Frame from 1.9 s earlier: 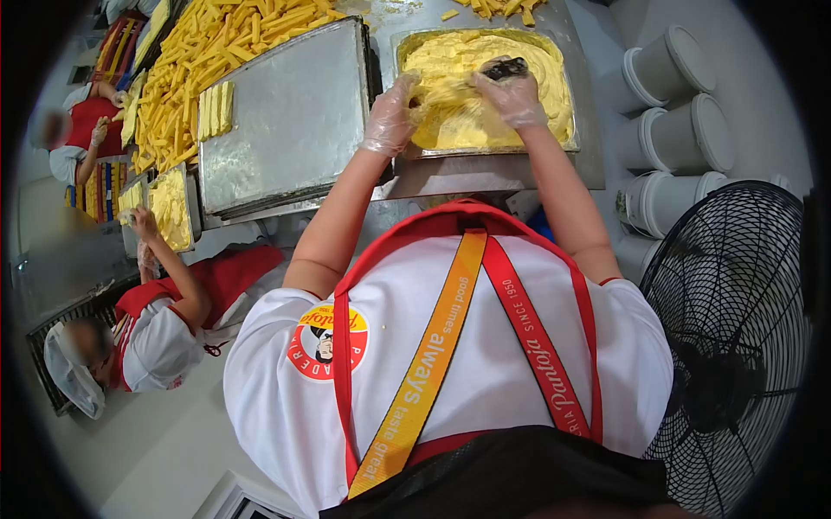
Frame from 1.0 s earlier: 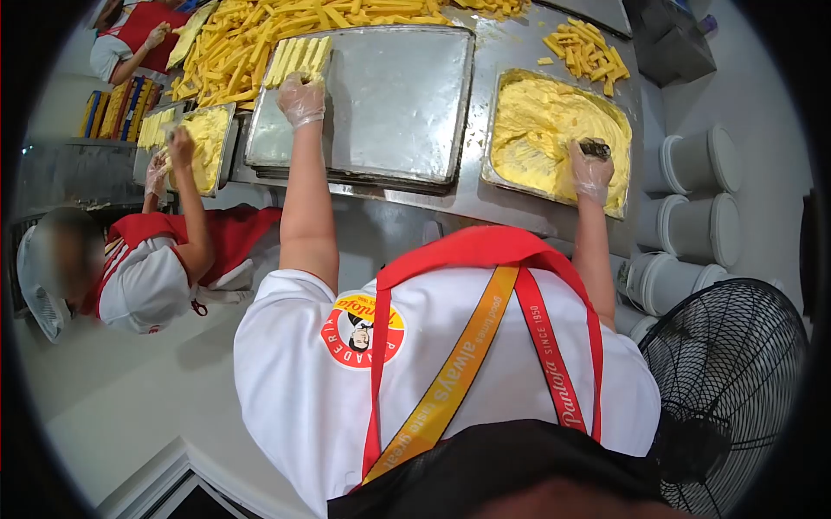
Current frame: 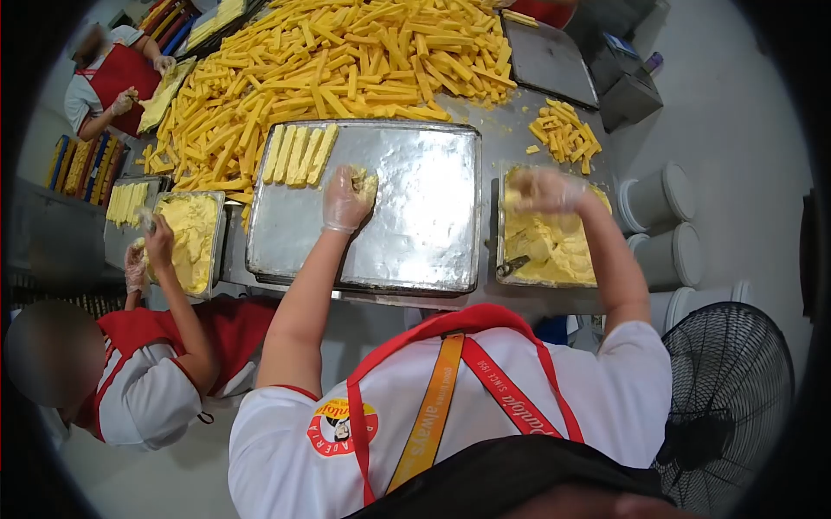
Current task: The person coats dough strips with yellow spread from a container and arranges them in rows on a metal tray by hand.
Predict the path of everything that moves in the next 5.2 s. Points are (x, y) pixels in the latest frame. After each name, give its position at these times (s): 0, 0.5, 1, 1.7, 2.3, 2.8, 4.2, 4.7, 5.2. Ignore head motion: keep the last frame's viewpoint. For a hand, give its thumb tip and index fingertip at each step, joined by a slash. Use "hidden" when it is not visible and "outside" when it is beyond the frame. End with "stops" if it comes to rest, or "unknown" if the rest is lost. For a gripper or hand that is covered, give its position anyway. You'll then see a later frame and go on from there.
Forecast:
bunch of yellow dough strips: (454, 49) (449, 45) (427, 49) (484, 100) (406, 83) (458, 100) (436, 92) (423, 87) (356, 105)
right hand: (514, 212)/(514, 183) (430, 30)/(434, 9) (421, 42)/(409, 27) (459, 105)/(467, 83) (391, 70)/(395, 64) (444, 94)/(451, 90) (432, 75)/(416, 58) (404, 86)/(399, 65) (344, 109)/(332, 89)

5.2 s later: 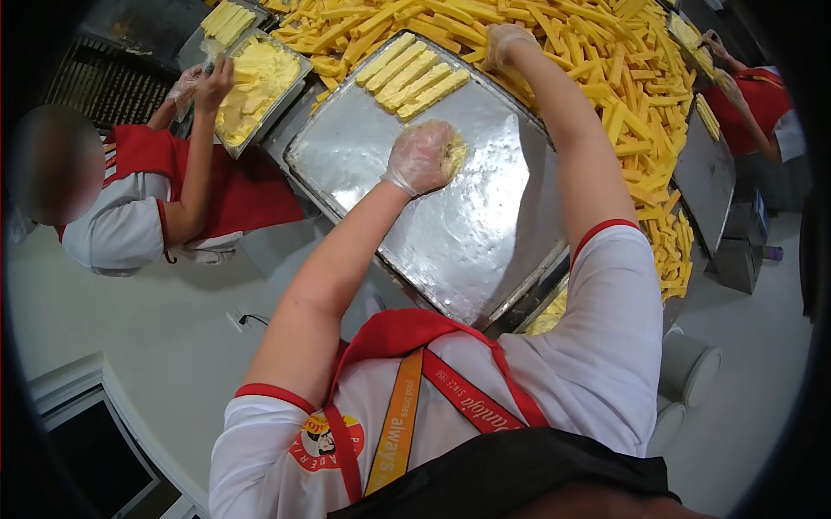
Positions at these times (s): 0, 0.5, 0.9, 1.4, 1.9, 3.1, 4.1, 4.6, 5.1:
bunch of yellow dough strips: (506, 67) (563, 89) (632, 158) (527, 79) (530, 81) (544, 94) (642, 166) (636, 196) (636, 196)
right hand: (491, 62)/(493, 34) (569, 61)/(564, 51) (643, 154)/(658, 123) (534, 81)/(528, 50) (538, 67)/(532, 52) (546, 91)/(546, 71) (662, 129)/(666, 102) (662, 178)/(687, 153) (525, 353)/(535, 344)

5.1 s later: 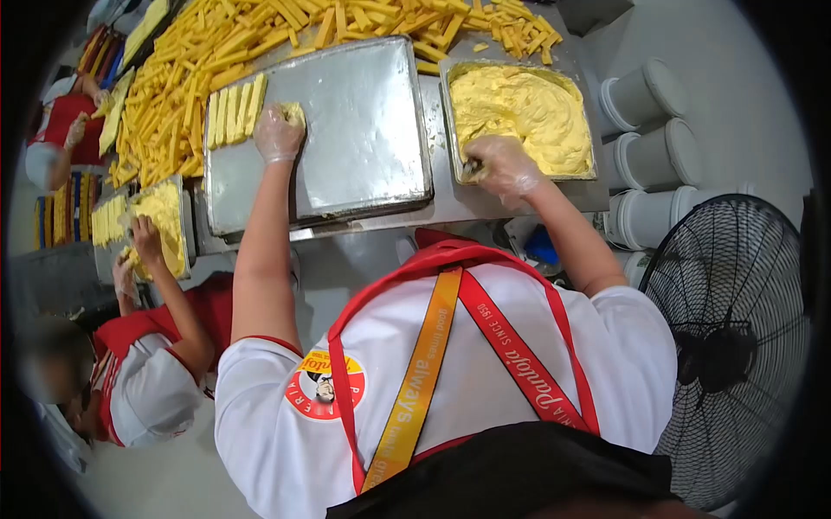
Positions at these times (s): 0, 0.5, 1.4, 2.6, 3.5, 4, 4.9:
black-handled spatula: (473, 167) (543, 111) (516, 111) (563, 112) (539, 113) (544, 116) (532, 103)
yellow dough strip: hidden hidden hidden (490, 136) (484, 138) (273, 106) (276, 104)
left hand: (296, 110)/(283, 113) (297, 107)/(283, 110) (415, 27)/(399, 16) (481, 149)/(475, 126) (472, 144)/(460, 137) (273, 128)/(259, 132) (442, 52)/(454, 47)
right hand: (474, 167)/(471, 152) (526, 117)/(530, 118) (514, 109)/(519, 107) (552, 117)/(542, 117) (519, 120)/(522, 121) (536, 124)/(543, 113) (524, 116)/(525, 109)

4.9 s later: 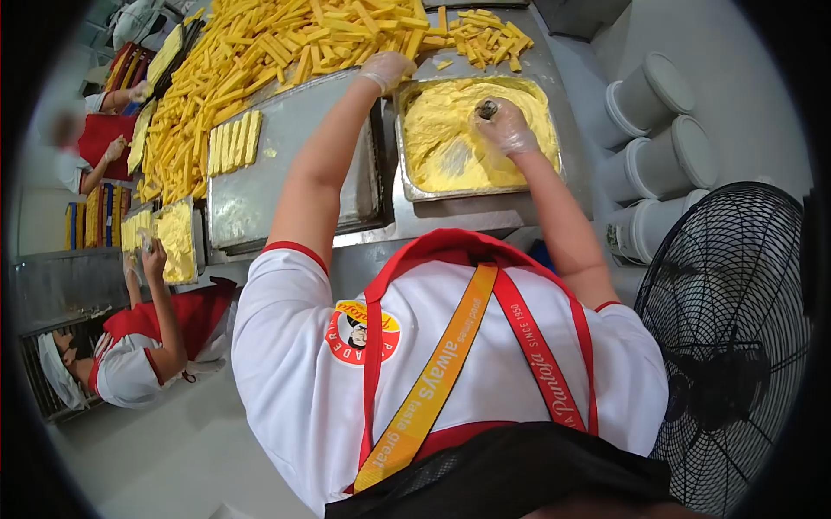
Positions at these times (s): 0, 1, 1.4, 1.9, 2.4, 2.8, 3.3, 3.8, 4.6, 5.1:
black-handled spatula: (487, 112) (455, 147) (484, 130) (502, 113) (496, 126) (496, 123) (495, 105) (508, 110) (498, 101) (451, 147)
yellow dough strip: (413, 47) (412, 44) (433, 136) (437, 149) (435, 146) (439, 145) (443, 156) (388, 139) (263, 130) (263, 130)
left hand: (398, 76)/(410, 70) (403, 41)/(408, 20) (411, 141)/(412, 122) (416, 161)/(408, 132) (419, 160)/(411, 148) (422, 163)/(418, 147) (417, 169)/(424, 157) (378, 152)/(371, 148) (369, 93)/(352, 72) (407, 54)/(419, 45)
right hand: (471, 125)/(473, 118) (452, 162)/(451, 154) (471, 143)/(478, 135) (483, 114)/(490, 114) (478, 128)/(484, 125) (480, 130)/(489, 120) (482, 114)/(497, 113) (494, 115)/(511, 115) (481, 109)/(489, 104) (447, 151)/(448, 141)

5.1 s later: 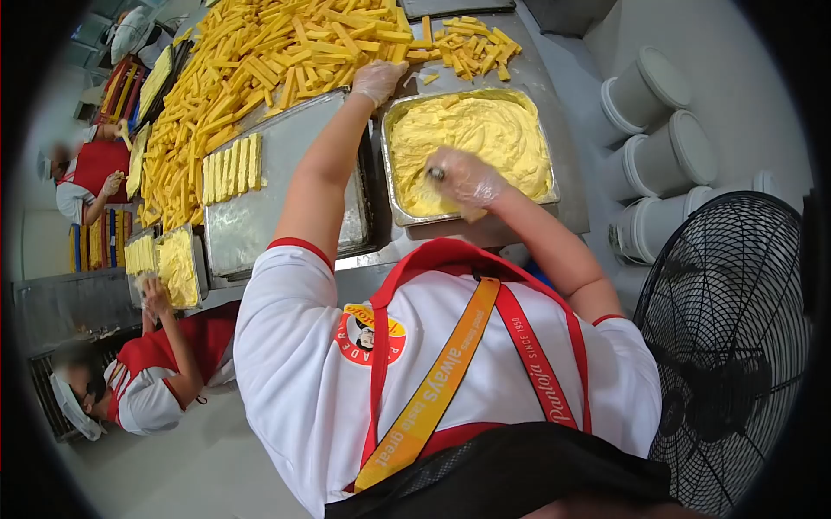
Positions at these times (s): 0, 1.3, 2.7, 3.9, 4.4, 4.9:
black-handled spatula: (436, 174) (501, 140) (492, 131) (457, 154) (501, 124) (486, 143)
yellow dough strip: (400, 56) (433, 169) (259, 156) stops
yellow dough strip: hidden hidden hidden (396, 65) (431, 165) (431, 174)
left hand: (390, 71)/(402, 61) (412, 178)/(404, 172) (263, 174)/(254, 177) (390, 80)/(380, 73) (417, 176)/(416, 165) (415, 191)/(412, 171)
right hand: (432, 178)/(433, 168) (480, 142)/(488, 137) (477, 142)/(491, 137) (447, 170)/(453, 163) (485, 130)/(496, 128) (463, 153)/(473, 144)

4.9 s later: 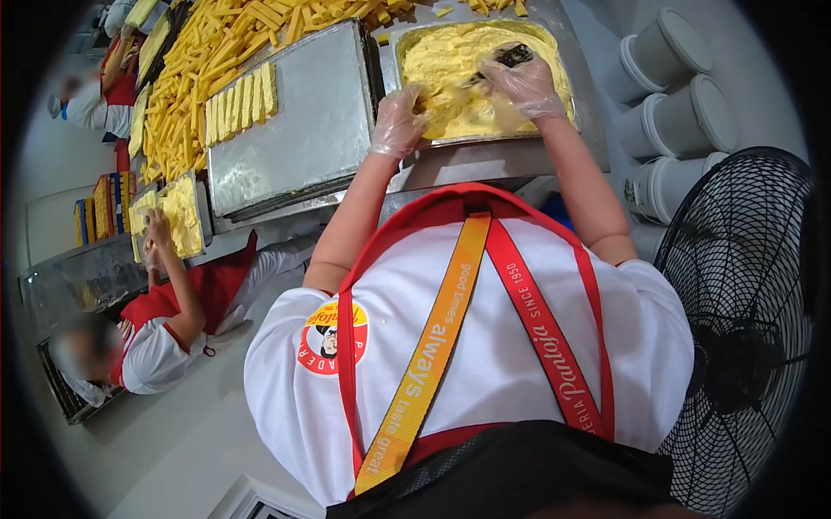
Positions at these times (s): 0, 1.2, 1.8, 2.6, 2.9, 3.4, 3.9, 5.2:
black-handled spatula: (504, 62) (516, 66) (470, 92) (462, 79) (461, 88) (511, 62) (512, 54) (514, 73)
yellow dough strip: (445, 96) (278, 82) stops
yellow dough strip: hidden hidden hidden hidden outside (430, 43) (445, 90) (289, 76)
left hand: (429, 112)/(425, 92) (293, 103)/(277, 108) (373, 9)/(364, 2) (373, 4)/outside (380, 3)/outside (402, 57)/(404, 42) (424, 106)/(411, 80) (294, 97)/(283, 98)
right hand: (479, 69)/(490, 64) (493, 72)/(504, 72) (461, 101)/(461, 94) (450, 85)/(456, 83) (452, 89)/(455, 83) (495, 75)/(508, 77) (487, 54)/(498, 52) (497, 76)/(503, 72)

